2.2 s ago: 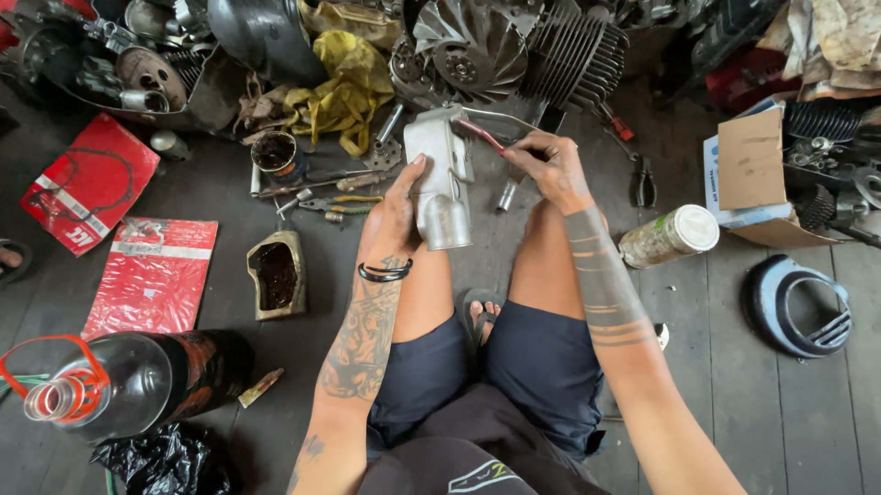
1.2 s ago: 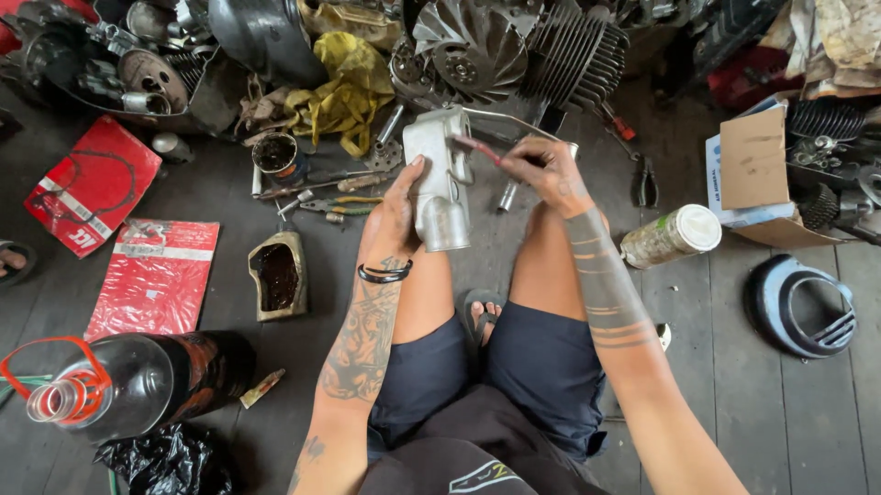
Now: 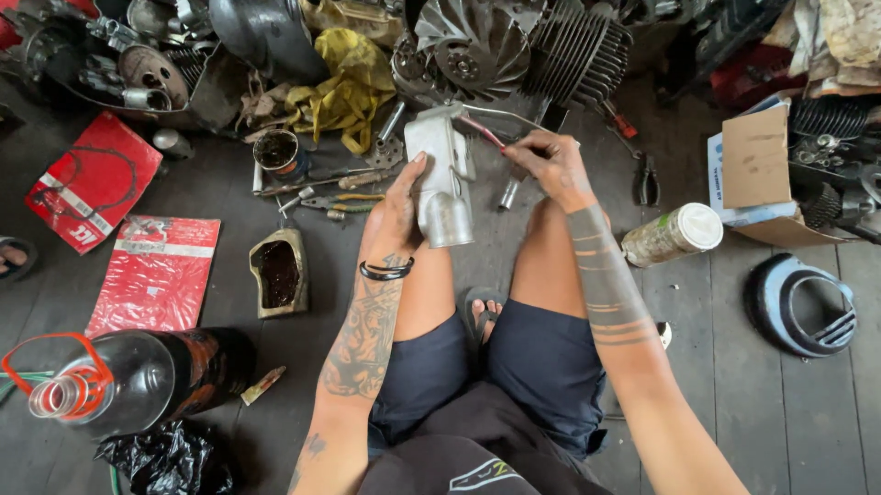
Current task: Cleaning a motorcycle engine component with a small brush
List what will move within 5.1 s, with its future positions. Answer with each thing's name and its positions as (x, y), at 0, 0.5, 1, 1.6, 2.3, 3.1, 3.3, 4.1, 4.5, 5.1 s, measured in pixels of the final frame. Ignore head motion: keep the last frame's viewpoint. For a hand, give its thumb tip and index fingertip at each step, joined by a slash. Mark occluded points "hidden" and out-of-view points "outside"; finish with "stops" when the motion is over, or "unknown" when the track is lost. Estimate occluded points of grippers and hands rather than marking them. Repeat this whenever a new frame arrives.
left hand: (421, 160)/(426, 150) (428, 168)/(435, 153) (426, 169)/(438, 156) (426, 172)/(438, 158) (429, 170)/(439, 157) (429, 170)/(438, 157) (428, 169)/(435, 154) (431, 172)/(440, 157) (422, 176)/(434, 161) (433, 174)/(446, 157)

